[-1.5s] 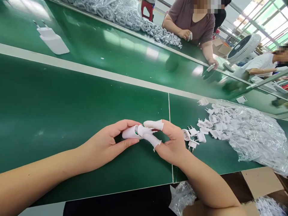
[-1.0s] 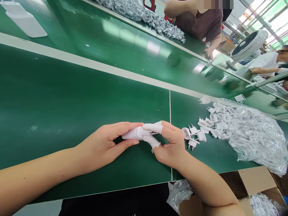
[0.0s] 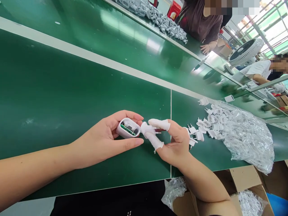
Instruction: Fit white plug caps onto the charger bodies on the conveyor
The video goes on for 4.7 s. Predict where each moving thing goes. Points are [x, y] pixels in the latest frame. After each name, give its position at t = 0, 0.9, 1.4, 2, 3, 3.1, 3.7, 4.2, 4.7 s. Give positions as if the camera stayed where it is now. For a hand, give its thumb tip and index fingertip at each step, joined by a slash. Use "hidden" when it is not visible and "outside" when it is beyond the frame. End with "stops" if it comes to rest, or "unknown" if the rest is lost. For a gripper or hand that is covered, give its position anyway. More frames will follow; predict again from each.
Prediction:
white charger body: [128, 128] [115, 115] [132, 129] [130, 135] [130, 132] [130, 135] [123, 144] [120, 145] [122, 150]
white two-pin plug cap: [146, 129] [144, 134] [146, 126] [139, 134] [144, 127] [144, 130] [131, 145] [131, 144] [129, 147]
left hand: [143, 135]/[141, 121] [138, 116]/[128, 111] [142, 134]/[140, 129] [140, 139]/[150, 129] [143, 137]/[149, 114] [139, 141]/[149, 114] [131, 133]/[147, 136] [132, 124]/[150, 134] [134, 124]/[147, 139]
right hand: [149, 131]/[147, 124] [147, 135]/[144, 131] [151, 129]/[147, 124] [145, 136]/[143, 133] [140, 138]/[148, 118] [141, 139]/[146, 125] [137, 144]/[143, 137] [135, 144]/[143, 138] [131, 147]/[141, 143]

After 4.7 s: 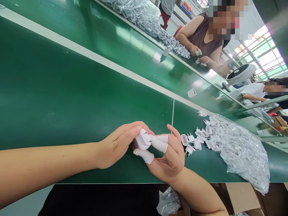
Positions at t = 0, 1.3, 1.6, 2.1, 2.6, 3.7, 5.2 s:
white charger body: [140, 140] [128, 141] [134, 138] [141, 106] [132, 61] [132, 55] [132, 55]
white two-pin plug cap: [145, 139] [137, 143] [141, 139] [142, 97] [132, 54] [132, 46] [132, 46]
white charger body: [192, 93] [192, 93] [192, 93] [192, 93] [192, 93] [162, 129] [146, 130]
white two-pin plug cap: hidden hidden hidden [184, 140] [176, 125] [170, 129] [153, 132]
left hand: [142, 125]/[151, 140] [137, 126]/[152, 141] [140, 128]/[153, 136] [153, 110]/[141, 100] [140, 64]/[130, 55] [150, 130]/[147, 123] [145, 138]/[148, 132]
right hand: [138, 145]/[149, 141] [137, 148]/[147, 144] [142, 144]/[150, 140] [178, 142]/[179, 119] [178, 128]/[170, 119] [162, 137]/[162, 126] [150, 135]/[148, 136]

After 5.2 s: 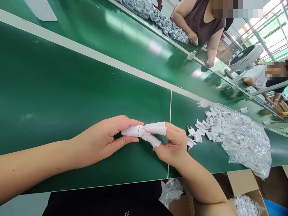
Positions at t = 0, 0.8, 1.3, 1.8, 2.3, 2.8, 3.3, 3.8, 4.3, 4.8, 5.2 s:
white charger body: [131, 131] [130, 136] hidden hidden [142, 146] [125, 64] [120, 41] [111, 44] [111, 44] hidden hidden
white two-pin plug cap: [142, 131] [148, 135] [134, 140] [126, 141] [146, 130] [127, 57] [119, 28] [113, 24] hidden hidden hidden
left hand: [138, 137]/[143, 129] [142, 138]/[146, 127] [135, 141]/[146, 130] [132, 123]/[142, 136] [133, 122]/[139, 133] unknown
right hand: [144, 133]/[140, 134] [140, 140]/[151, 115] [139, 140]/[145, 131] [130, 147]/[141, 141] [132, 140]/[140, 131] [145, 117]/[152, 105] [155, 116]/[151, 113] [141, 128]/[141, 117] [137, 135]/[150, 106] [135, 140]/[145, 109] [135, 144]/[144, 108]

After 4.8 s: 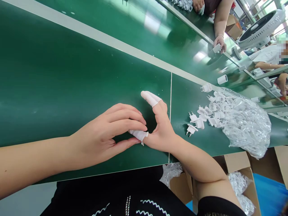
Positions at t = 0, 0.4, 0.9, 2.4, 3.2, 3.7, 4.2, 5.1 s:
white charger body: [222, 79] [222, 79] [222, 79] [222, 79] [222, 79] [222, 79] [204, 88] [136, 121]
white two-pin plug cap: [207, 88] [207, 88] [207, 88] [207, 88] [205, 87] [177, 101] [179, 102] [177, 106]
left hand: [137, 134]/[144, 133] [140, 134]/[148, 138] [136, 136]/[147, 124] [130, 112]/[129, 102] unknown
right hand: [132, 128]/[141, 93] [132, 132]/[140, 92] [126, 135]/[146, 88] [157, 97]/[139, 102] [198, 84]/[203, 81] [177, 104]/[176, 98] [181, 106]/[176, 100] [181, 105]/[181, 91]

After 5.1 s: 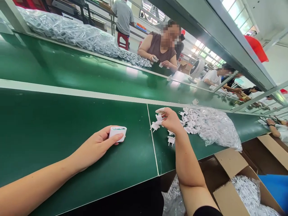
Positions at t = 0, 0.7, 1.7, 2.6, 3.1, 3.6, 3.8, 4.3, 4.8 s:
white charger body: [117, 134] [109, 132] [107, 134] [95, 126] [76, 128] [67, 131] [73, 130] [82, 130] [111, 129]
white two-pin plug cap: [160, 118] [121, 125] [114, 131] [112, 129] [101, 132] [95, 135] [97, 134] [99, 131] [113, 126]
left hand: [124, 131]/[123, 132] [124, 136]/[126, 132] [119, 143]/[125, 141] [119, 137]/[125, 128] [106, 133]/[122, 135] [103, 132]/[123, 136] [105, 135]/[122, 136] [112, 133]/[123, 138] [118, 135]/[126, 131]
right hand: [156, 124]/[154, 114] [127, 130]/[129, 123] [122, 136]/[120, 136] [123, 136]/[119, 129] [121, 138]/[115, 132] [119, 140]/[115, 134] [119, 140]/[116, 132] [115, 144]/[116, 127] [125, 136]/[126, 123]

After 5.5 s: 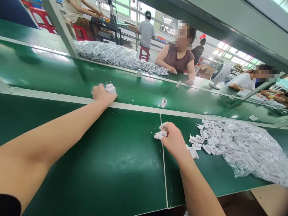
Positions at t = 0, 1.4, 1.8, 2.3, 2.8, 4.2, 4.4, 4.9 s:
white charger body: [111, 91] [84, 96] [84, 96] [84, 96] [84, 96] hidden hidden hidden
white two-pin plug cap: [109, 86] [80, 91] [80, 91] [80, 91] [80, 91] hidden hidden hidden
white charger body: [163, 103] [123, 150] [119, 149] [119, 150] [119, 152] [111, 149] stops
white two-pin plug cap: [162, 133] [134, 145] [128, 149] [128, 149] [128, 151] [121, 151] [118, 153] [122, 154]
left hand: [118, 90]/[108, 86] [133, 154]/[135, 145] [131, 154]/[136, 147] [131, 153]/[137, 146] [131, 155]/[138, 148] [125, 153]/[129, 159] [125, 153]/[123, 167] [127, 151]/[125, 162]
right hand: [158, 135]/[158, 131] [134, 147]/[135, 141] [134, 150]/[130, 148] [134, 149]/[130, 149] [135, 149]/[129, 149] [132, 155]/[126, 150] [129, 158]/[121, 154] [128, 158]/[122, 157]

